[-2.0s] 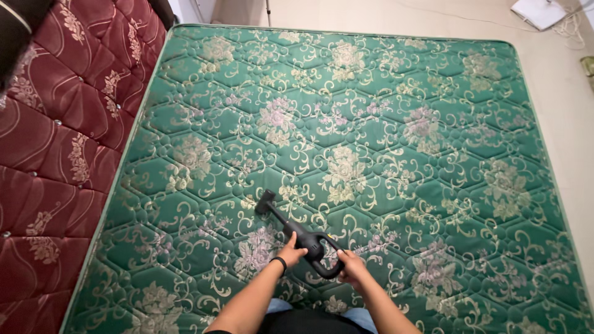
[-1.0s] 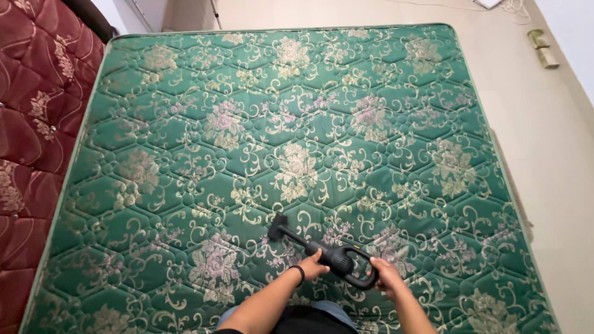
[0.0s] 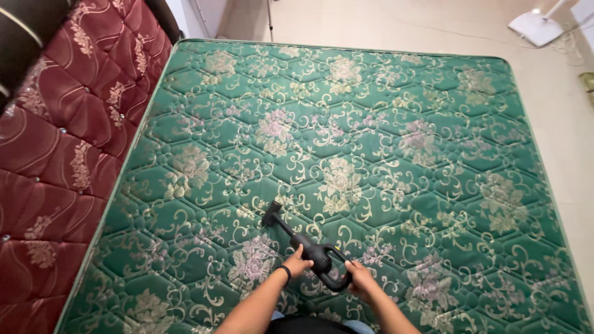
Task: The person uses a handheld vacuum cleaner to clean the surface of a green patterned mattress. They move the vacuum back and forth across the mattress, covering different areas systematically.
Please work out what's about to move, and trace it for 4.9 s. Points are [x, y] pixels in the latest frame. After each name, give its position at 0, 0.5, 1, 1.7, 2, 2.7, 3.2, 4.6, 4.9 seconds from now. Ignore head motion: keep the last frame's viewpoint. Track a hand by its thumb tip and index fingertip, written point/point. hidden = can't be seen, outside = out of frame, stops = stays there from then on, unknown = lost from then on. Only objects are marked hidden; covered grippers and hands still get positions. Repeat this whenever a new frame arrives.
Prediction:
black handheld vacuum cleaner: [315, 255] [309, 258] [351, 268] [374, 273] [374, 269] [365, 253] [329, 233] [307, 214] [327, 229]
left hand: [317, 261]/[302, 238] [310, 263]/[296, 240] [350, 280]/[336, 254] [372, 282]/[359, 256] [369, 279]/[359, 254] [358, 267]/[348, 243] [319, 246]/[315, 225] [299, 228]/[294, 201] [319, 240]/[315, 213]
right hand: [345, 260]/[342, 262] [338, 263]/[336, 269] [388, 275]/[383, 280] [412, 276]/[408, 284] [412, 272]/[406, 278] [401, 251]/[397, 259] [361, 230]/[357, 234] [339, 215]/[337, 218] [361, 234]/[358, 238]

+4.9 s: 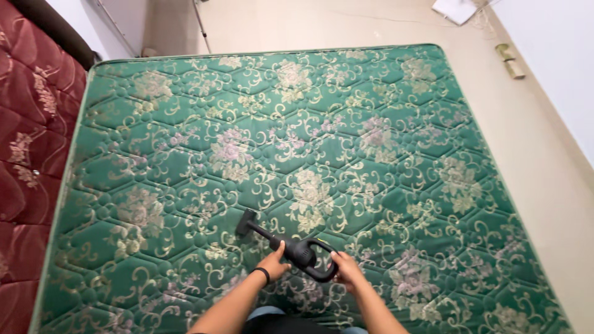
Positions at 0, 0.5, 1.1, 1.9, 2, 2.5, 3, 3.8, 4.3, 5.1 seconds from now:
black handheld vacuum cleaner: [297, 253] [348, 270] [329, 279] [256, 256] [255, 257] [300, 267] [311, 271] [251, 243] [282, 261] [329, 275]
left hand: [291, 267]/[282, 238] [338, 283]/[331, 253] [318, 287]/[312, 263] [244, 244]/[227, 240] [243, 248]/[235, 251] [289, 255]/[287, 261] [300, 260]/[303, 268] [241, 235]/[240, 240] [272, 254]/[272, 261] [319, 269]/[315, 271]
right hand: [331, 251]/[329, 256] [385, 273]/[382, 275] [365, 273]/[361, 275] [285, 249]/[284, 254] [285, 252]/[285, 256] [333, 260]/[332, 263] [344, 265]/[343, 267] [281, 236]/[280, 239] [315, 257]/[314, 262] [365, 275]/[362, 277]

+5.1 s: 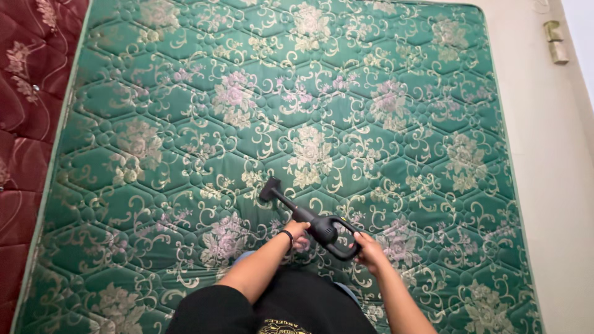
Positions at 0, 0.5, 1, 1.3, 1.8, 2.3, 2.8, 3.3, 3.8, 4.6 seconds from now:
black handheld vacuum cleaner: [320, 228] [280, 210] [249, 183] [248, 187] [287, 198] [342, 202] [356, 195] [316, 184] [265, 162] [274, 175]
left hand: [312, 222]/[307, 223] [273, 204]/[269, 206] [239, 176]/[238, 179] [240, 178]/[241, 183] [280, 189]/[279, 196] [335, 195]/[332, 204] [351, 195]/[343, 197] [311, 182]/[301, 185] [256, 157]/[253, 162] [267, 168]/[263, 173]
right hand: [355, 233]/[351, 234] [312, 212]/[311, 215] [280, 186]/[278, 190] [279, 188]/[277, 192] [318, 197]/[316, 206] [376, 200]/[373, 206] [390, 188]/[387, 193] [343, 173]/[343, 179] [291, 152]/[291, 160] [304, 173]/[303, 178]

